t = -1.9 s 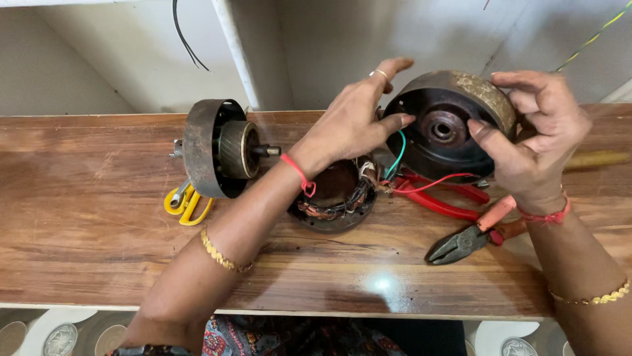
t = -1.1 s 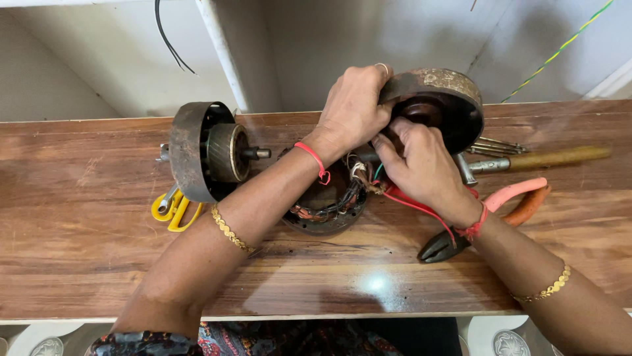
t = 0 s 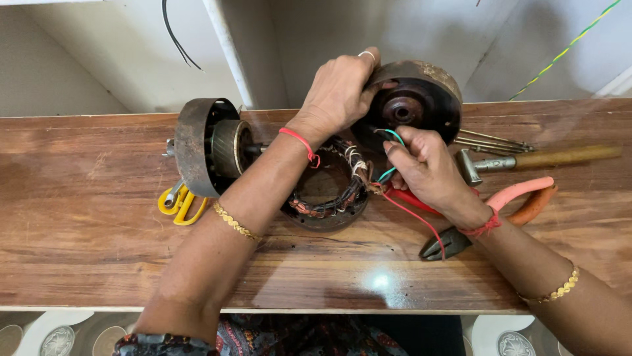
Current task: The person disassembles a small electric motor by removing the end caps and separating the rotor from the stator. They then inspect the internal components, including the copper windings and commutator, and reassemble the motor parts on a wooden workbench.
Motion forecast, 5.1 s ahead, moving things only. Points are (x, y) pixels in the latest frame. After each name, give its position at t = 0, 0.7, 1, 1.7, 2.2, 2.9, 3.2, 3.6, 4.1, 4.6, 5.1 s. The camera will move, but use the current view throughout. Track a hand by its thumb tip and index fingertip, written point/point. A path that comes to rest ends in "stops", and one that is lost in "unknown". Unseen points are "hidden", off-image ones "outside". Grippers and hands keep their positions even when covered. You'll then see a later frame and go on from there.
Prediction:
dark metal motor end cap: (408, 107) (412, 99) (411, 104) (409, 88) (401, 80) (411, 100) (411, 122) (427, 117) (416, 127) stops
left hand: (379, 85)/(371, 70) (373, 85)/(368, 68) (372, 89)/(372, 73) (368, 72)/(360, 53) (365, 67)/(354, 52) (375, 84)/(373, 65) (382, 96)/(386, 79) (411, 72)/(383, 52) (320, 120)/(315, 115) (317, 125)/(312, 128) (313, 125)/(312, 125)
right hand: (388, 148)/(388, 159) (373, 143)/(389, 127) (365, 132)/(366, 127) (400, 154)/(418, 133) (392, 116)/(399, 120) (405, 141)/(420, 132) (430, 111)/(460, 60) (450, 88)/(445, 98) (440, 117)/(445, 114) (455, 120)/(462, 127) (506, 159)/(502, 131)

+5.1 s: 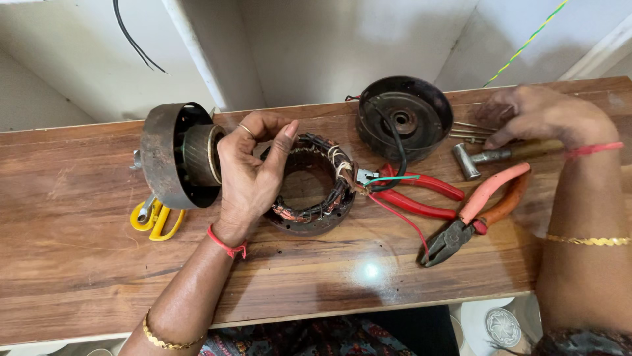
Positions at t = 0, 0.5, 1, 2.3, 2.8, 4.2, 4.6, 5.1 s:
bunch of long bolts: (474, 133) (461, 132) (468, 123) (398, 97) (411, 50) (427, 100) (434, 96) (429, 104)
left hand: (292, 128)/(292, 127) (290, 130)/(289, 128) (294, 131)/(292, 133) (297, 133)/(294, 130) (398, 52)/outside (410, 49)/(421, 40) (414, 94)/(426, 73) (407, 71)/(414, 49)
right hand: (490, 147)/(484, 119) (480, 142)/(480, 124) (482, 132)/(485, 122) (419, 91)/(413, 82) (418, 58)/(403, 50) (412, 84)/(402, 86) (418, 88)/(404, 91) (414, 89)/(402, 105)

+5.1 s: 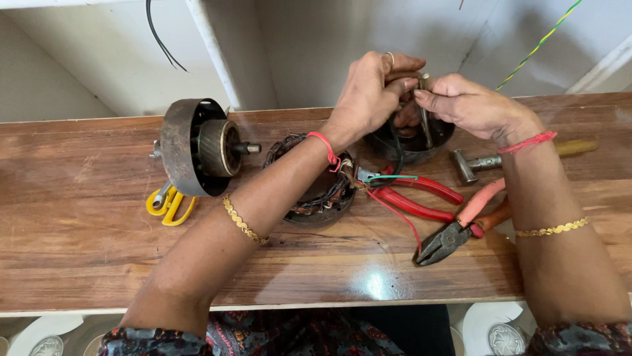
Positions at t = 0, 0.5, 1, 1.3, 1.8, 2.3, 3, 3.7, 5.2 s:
rotor with vented end cap: (200, 147) (200, 147) (200, 147) (200, 147) (200, 147) (200, 147) (196, 154) (198, 152) (217, 136)
bunch of long bolts: (424, 109) (420, 115) (423, 107) (411, 116) (404, 115) (457, 154) stops
left hand: (409, 80)/(416, 60) (403, 81)/(408, 69) (349, 91)/(345, 88) (302, 116)/(303, 112) (299, 119)/(306, 121) (302, 115)/(309, 116) (230, 153)/(167, 103) (210, 150)/(190, 132) (194, 125)/(204, 124)
right hand: (415, 97)/(403, 112) (406, 107)/(392, 109) (438, 116)/(429, 90) (433, 123)/(421, 108) (429, 128)/(426, 117) (398, 88)/(412, 81) (332, 168)/(322, 137) (335, 162)/(322, 141) (429, 99)/(448, 95)

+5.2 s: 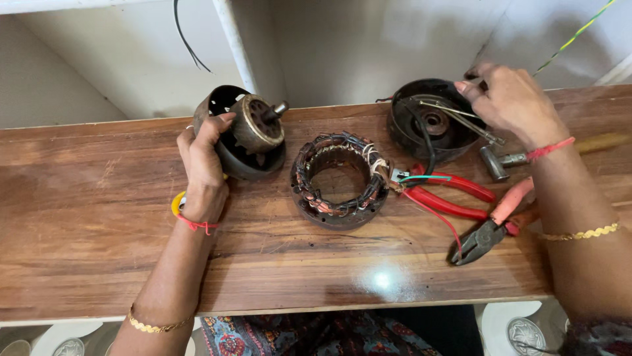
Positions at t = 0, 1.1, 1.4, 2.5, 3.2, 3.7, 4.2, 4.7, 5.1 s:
dark metal motor end cap: (436, 121) (490, 127) stops
rotor with vented end cap: (244, 131) (242, 133) (243, 133) (252, 137) (245, 144) (219, 157) (210, 164) stops
stator with copper windings: (340, 180) (340, 180) (335, 182) (379, 154) (378, 151) stops
left hand: (220, 120)/(228, 120) (218, 119)/(229, 114) (219, 120)/(230, 115) (229, 128)/(239, 121) (209, 130)/(222, 133) (178, 138)/(192, 142) (166, 126)/(178, 133) (219, 117)/(174, 104) (357, 204)/(333, 80)
right hand: (458, 85)/(476, 80) (395, 193)/(378, 88) (340, 248)/(289, 149) (382, 209)/(349, 111) (408, 120)/(413, 89) (402, 122)/(406, 99) (412, 105)/(412, 94) (408, 105)/(408, 95) (406, 187)/(392, 97)

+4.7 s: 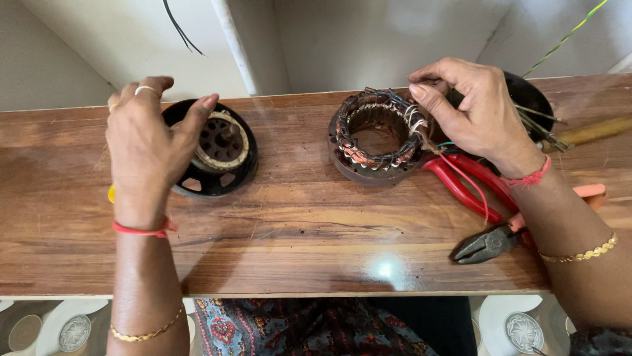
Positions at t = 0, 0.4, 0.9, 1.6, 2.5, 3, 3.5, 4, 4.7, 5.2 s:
stator with copper windings: (379, 136) (382, 134) (384, 137) (381, 132) (379, 139) (385, 147) (366, 160) (364, 162) (360, 161) (373, 164)
left hand: (219, 97)/(174, 82) (358, 191)/(338, 62) (367, 189)/(342, 92) (378, 193)/(338, 67) (368, 217)/(330, 69) (351, 143)/(332, 85) (342, 130)/(362, 136) (342, 133)/(358, 133) (342, 125)/(357, 125) (353, 132)/(373, 134)
right hand: (415, 90)/(416, 80) (409, 175)/(399, 80) (407, 198)/(400, 77) (402, 192)/(398, 67) (405, 199)/(395, 89) (410, 185)/(399, 95) (399, 183)/(390, 106) (472, 67)/(471, 66) (429, 135)/(439, 118) (429, 135)/(429, 116)

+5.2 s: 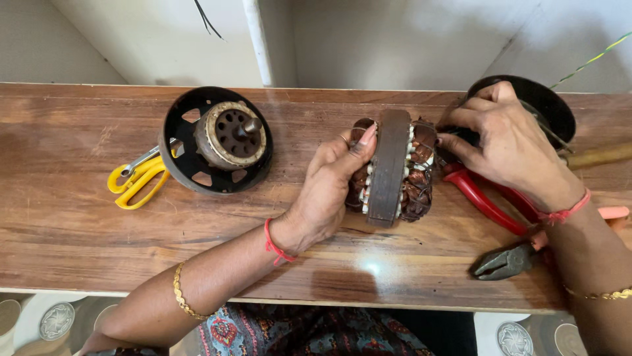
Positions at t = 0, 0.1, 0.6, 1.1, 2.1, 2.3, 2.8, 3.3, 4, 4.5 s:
stator with copper windings: (390, 169) (394, 166) (400, 168) (401, 168) (390, 164) (385, 161) (381, 158) stops
red-handled cutting pliers: (481, 191) (481, 191) (481, 191) (481, 191) (477, 181) (480, 190) (510, 192) stops
left hand: (371, 134)/(390, 137) (374, 135)/(393, 138) (381, 138)/(393, 143) (352, 166)/(352, 168) (400, 180)/(393, 137) (396, 176)/(385, 133) (379, 153)/(371, 142) (323, 125)/(359, 121) (351, 122)/(363, 138) (348, 123)/(364, 135)
right hand: (444, 141)/(446, 121) (446, 140)/(446, 119) (451, 142)/(449, 119) (451, 142)/(450, 116) (468, 198)/(465, 167) (478, 211)/(467, 178) (477, 181)/(482, 146) (373, 161)/(388, 111) (382, 174)/(384, 110) (363, 215)/(386, 101)

